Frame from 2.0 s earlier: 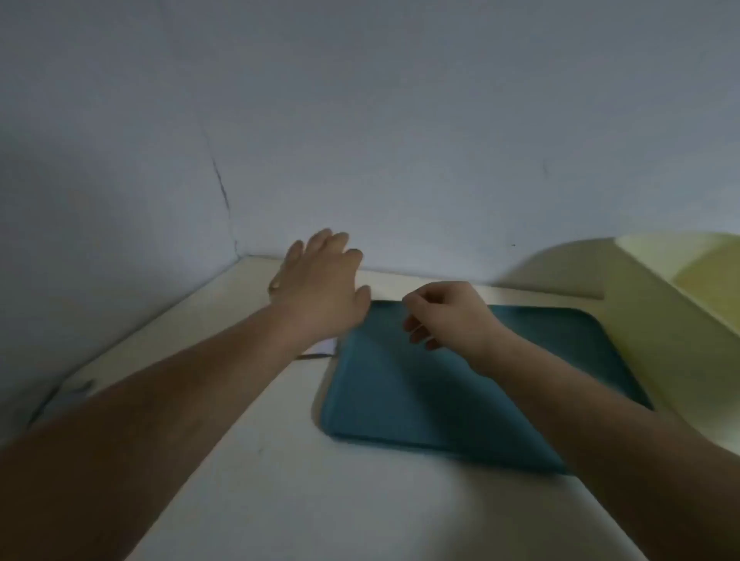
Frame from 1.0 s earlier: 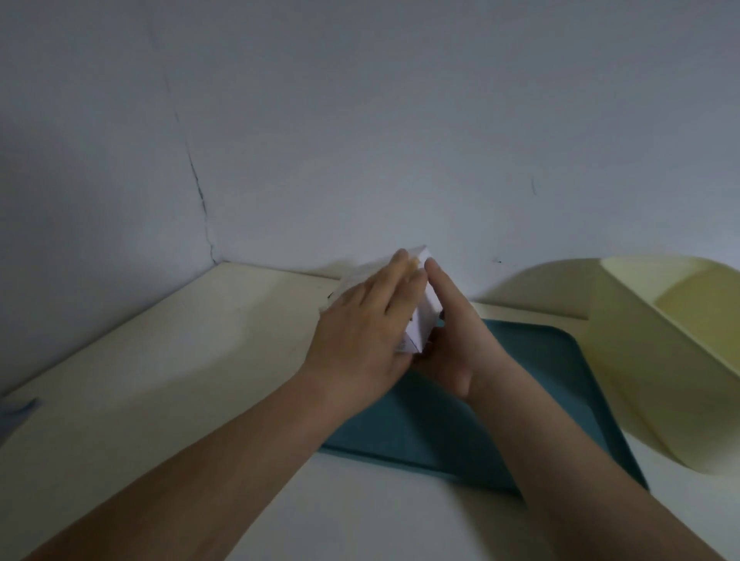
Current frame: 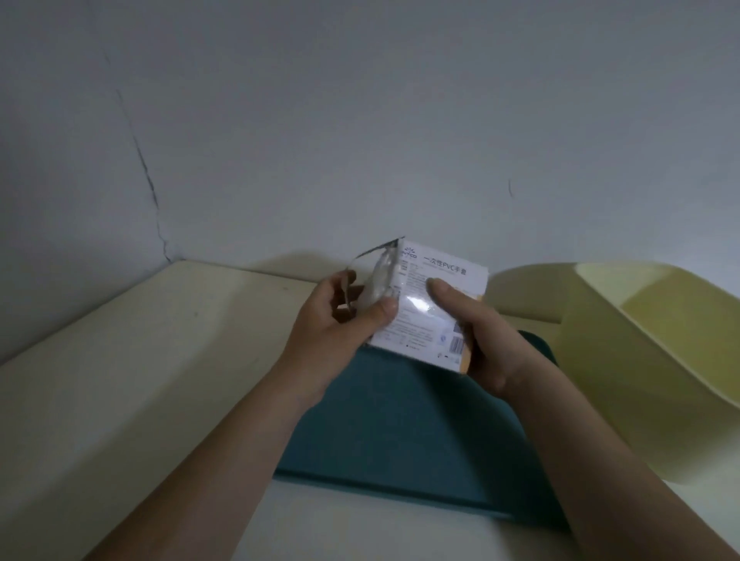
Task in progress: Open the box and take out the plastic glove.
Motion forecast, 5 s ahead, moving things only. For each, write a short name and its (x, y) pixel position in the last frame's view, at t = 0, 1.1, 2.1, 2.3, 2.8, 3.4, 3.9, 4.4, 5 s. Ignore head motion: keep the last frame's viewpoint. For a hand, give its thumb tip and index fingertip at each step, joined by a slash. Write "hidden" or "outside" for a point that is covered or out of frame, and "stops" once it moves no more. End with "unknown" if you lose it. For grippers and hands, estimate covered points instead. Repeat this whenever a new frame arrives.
white cardboard glove box: (423, 304) (430, 306) (458, 301) (455, 305) (485, 298) (527, 264) (575, 195) (586, 218) (572, 207)
bunch of clear plastic gloves: (377, 283) (374, 289) (405, 284) (402, 287) (406, 299) (378, 334) (450, 340) (472, 383) (459, 398)
left hand: (395, 304)/(369, 282) (387, 285)/(366, 226) (445, 311)/(453, 287) (439, 314)/(448, 307) (424, 303)/(421, 279) (366, 329)/(366, 290) (474, 414)/(435, 299) (452, 403)/(426, 304) (517, 231)/(550, 221)
right hand: (432, 290)/(410, 290) (434, 286)/(413, 288) (457, 284)/(444, 276) (455, 283)/(437, 281) (486, 277)/(473, 275) (524, 247)/(527, 232) (585, 163)/(605, 162) (606, 201)/(578, 211) (606, 182)/(535, 198)

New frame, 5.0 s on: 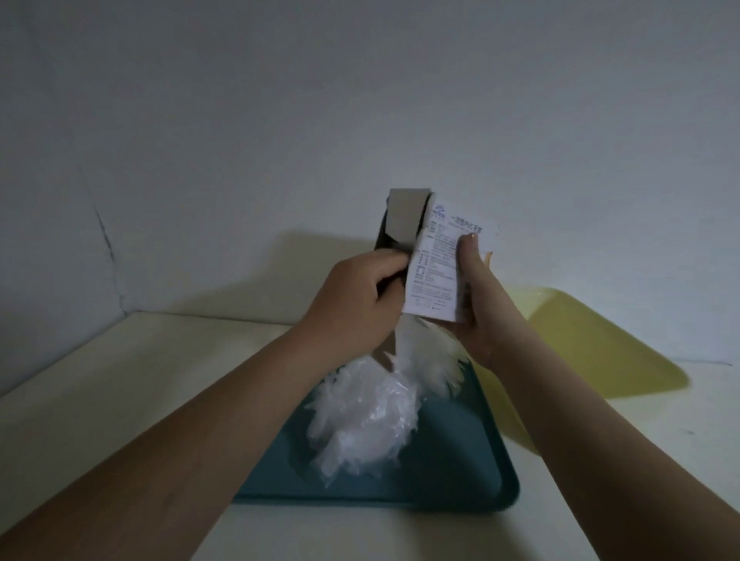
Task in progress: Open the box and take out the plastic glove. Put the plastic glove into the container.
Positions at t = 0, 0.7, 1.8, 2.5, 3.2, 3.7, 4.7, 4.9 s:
white cardboard glove box: (442, 257) (424, 269) (224, 326) (183, 371) stops
bunch of clear plastic gloves: (376, 405) (376, 405) (351, 417) (350, 388) (376, 369) (370, 368) (344, 365) (362, 365)
left hand: (406, 276)/(429, 267) (435, 287)/(438, 278) (251, 343)/(263, 333) (379, 464)/(381, 366) (387, 429)/(395, 371) (351, 412)/(343, 411) (308, 403)/(308, 376) (321, 383)/(307, 384)
right hand: (466, 237)/(429, 247) (450, 235)/(416, 239) (316, 403)/(330, 330) (360, 386)/(368, 328) (407, 423)/(409, 370) (387, 362)/(401, 369) (346, 420)/(347, 397) (336, 425)/(347, 389)

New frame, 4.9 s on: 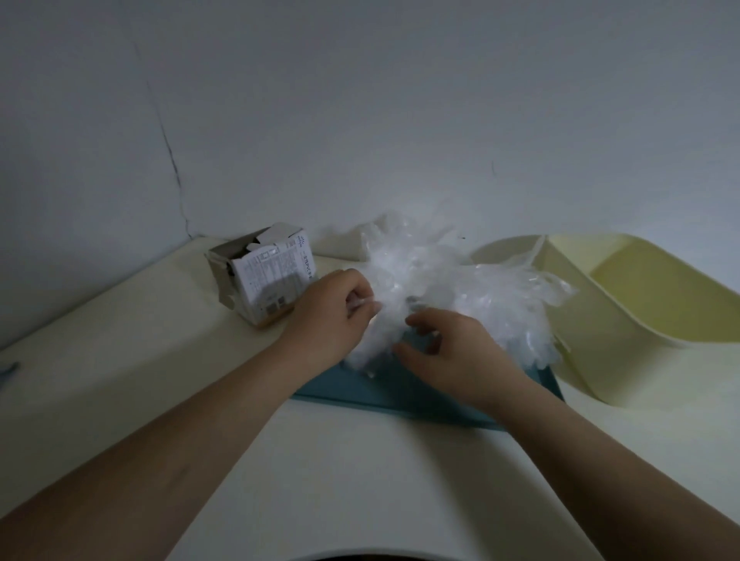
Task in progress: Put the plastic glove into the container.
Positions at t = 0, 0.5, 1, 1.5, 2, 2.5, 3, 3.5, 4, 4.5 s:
bunch of clear plastic gloves: (422, 291) (407, 295) (422, 274) stops
clear plastic glove: (370, 307) (366, 272) (388, 275) (442, 314) (417, 308) (375, 344) (410, 347) (405, 373) (410, 359) (435, 400)
left hand: (379, 305)/(366, 305) (369, 252)/(363, 262) (380, 265)/(390, 229) (415, 334)/(415, 288) (407, 282)/(406, 285) (401, 316)/(420, 306) (375, 257)/(376, 268) (413, 298)/(419, 305) (384, 272)/(390, 278) (424, 313)/(433, 311)
right hand: (394, 343)/(403, 314) (382, 317)/(395, 314) (407, 275)/(413, 247) (466, 297)/(471, 285) (439, 310)/(480, 318) (420, 318)/(447, 258) (467, 332)/(478, 371) (456, 301)/(465, 277) (486, 336)/(509, 385) (430, 329)/(420, 336)

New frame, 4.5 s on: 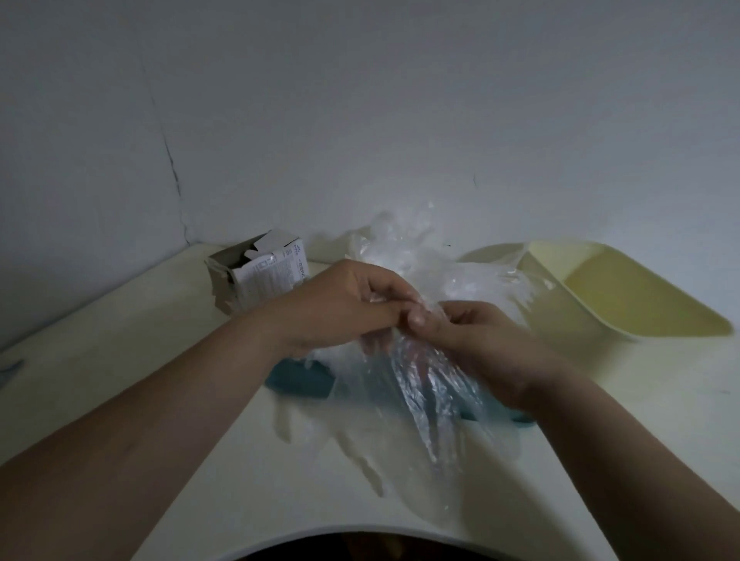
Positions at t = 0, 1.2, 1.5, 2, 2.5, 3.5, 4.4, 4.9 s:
clear plastic glove: (416, 387) (366, 351) (377, 339) (399, 336) (386, 330) (418, 342) (476, 268) (568, 251)
left hand: (407, 310)/(415, 308) (328, 227)/(342, 236) (361, 272)/(378, 278) (378, 264)/(386, 275) (335, 209)/(360, 222) (361, 317)/(363, 323) (446, 231)/(449, 239) (525, 195)/(533, 199)
right hand: (411, 323)/(404, 331) (372, 311)/(374, 316) (399, 303)/(395, 301) (422, 313)/(424, 318) (430, 309)/(433, 321) (450, 272)/(443, 276) (506, 244)/(495, 255) (657, 245)/(650, 251)

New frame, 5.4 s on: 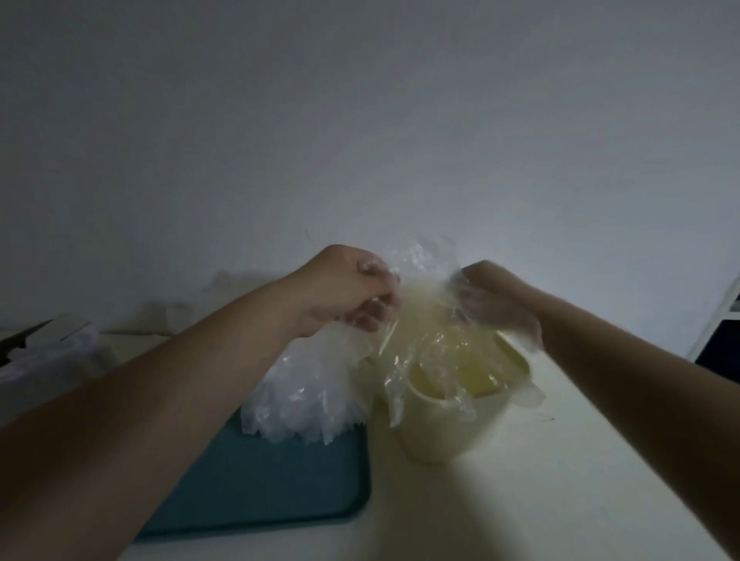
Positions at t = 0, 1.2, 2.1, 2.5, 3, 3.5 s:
clear plastic glove: hidden hidden (114, 352) (150, 370) (204, 420) (233, 428)
left hand: (392, 286)/(392, 291) (220, 352)/(227, 346) (105, 333)/(117, 337) (129, 329)/(159, 351) (153, 381)/(156, 393) (169, 428)/(167, 403)
right hand: (464, 291)/(460, 292) (320, 312)/(314, 287) (166, 396)/(196, 330) (146, 360)/(154, 362) (211, 347)/(215, 363) (215, 354)/(208, 373)

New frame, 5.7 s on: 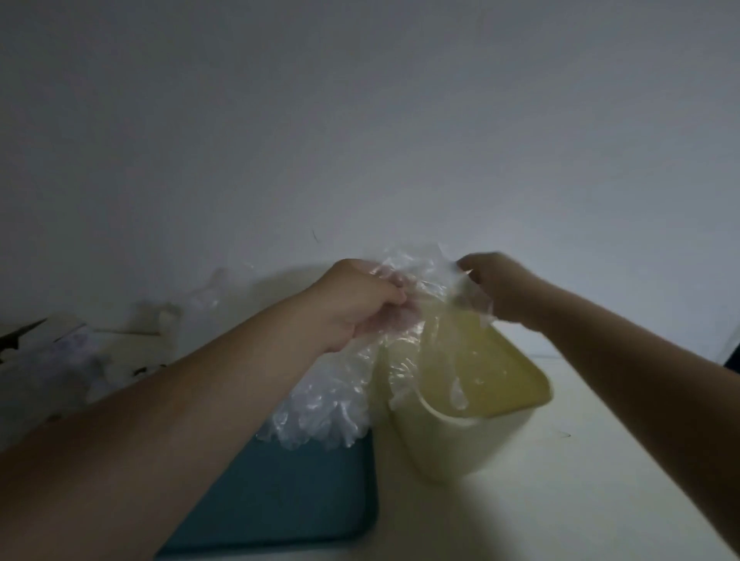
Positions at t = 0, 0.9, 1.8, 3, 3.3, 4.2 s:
bunch of clear plastic gloves: (306, 387) (306, 387) (221, 364) (196, 403) (207, 405) (140, 417)
left hand: (401, 306)/(405, 287) (367, 304)/(369, 278) (152, 422)/(167, 415) (170, 351)/(181, 357) (192, 375)/(202, 376) (26, 252)/(29, 238)
right hand: (458, 306)/(457, 281) (428, 389)/(408, 364) (208, 415)/(226, 395) (238, 338)/(252, 361) (258, 328)/(273, 355) (261, 328)/(261, 335)

